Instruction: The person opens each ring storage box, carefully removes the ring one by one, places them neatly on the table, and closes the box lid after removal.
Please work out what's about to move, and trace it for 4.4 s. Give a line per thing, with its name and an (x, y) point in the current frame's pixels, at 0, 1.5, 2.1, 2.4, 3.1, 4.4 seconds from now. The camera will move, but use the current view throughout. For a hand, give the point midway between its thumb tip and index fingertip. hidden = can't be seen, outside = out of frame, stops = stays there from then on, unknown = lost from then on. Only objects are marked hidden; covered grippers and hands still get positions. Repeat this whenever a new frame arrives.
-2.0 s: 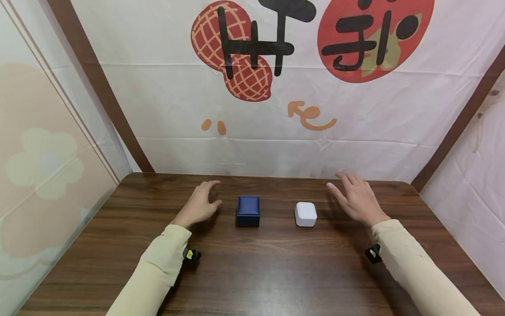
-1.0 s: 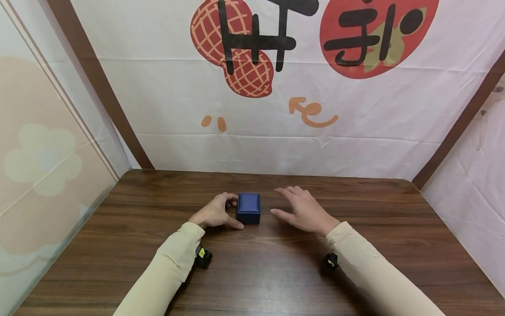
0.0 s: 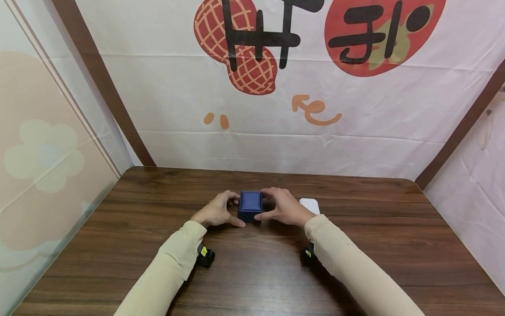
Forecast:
right hand: (247, 204) (248, 192) (247, 193) (249, 200) (241, 210) (243, 213)

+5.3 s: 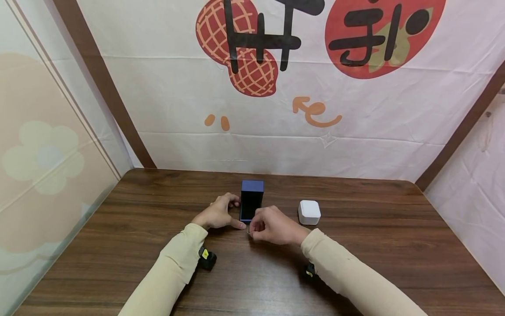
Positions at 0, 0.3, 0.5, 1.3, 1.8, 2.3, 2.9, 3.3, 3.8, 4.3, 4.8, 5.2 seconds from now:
right hand: (242, 235) (241, 241) (241, 241) (241, 238) (248, 210) (254, 194) (252, 191) (251, 193) (252, 194) (251, 198) (250, 208) (250, 208)

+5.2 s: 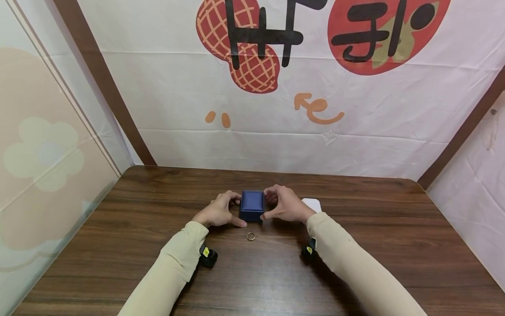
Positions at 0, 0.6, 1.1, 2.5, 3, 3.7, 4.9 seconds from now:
left hand: (235, 212) (234, 211) (238, 196) (298, 207) (298, 208) (298, 201) (292, 206)
right hand: (251, 206) (262, 202) (300, 202) (304, 214) stops

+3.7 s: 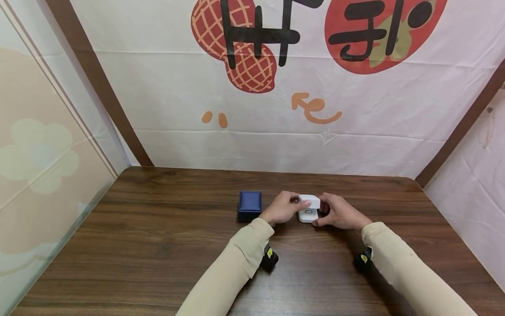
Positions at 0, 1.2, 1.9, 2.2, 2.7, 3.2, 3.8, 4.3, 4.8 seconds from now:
thin silver ring: (309, 212) (309, 212) (309, 212) (309, 212) (309, 212) (309, 211) (308, 210) (304, 226) (307, 236)
left hand: (296, 201) (290, 207) (296, 211) (297, 211) (296, 212) (296, 211) (294, 211) (292, 228) (294, 236)

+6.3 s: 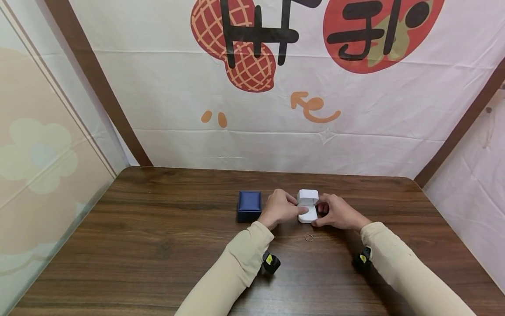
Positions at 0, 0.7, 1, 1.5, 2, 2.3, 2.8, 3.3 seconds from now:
left hand: (292, 208) (292, 194) (294, 194) (295, 194) (297, 198) (296, 200) (296, 206) (296, 210)

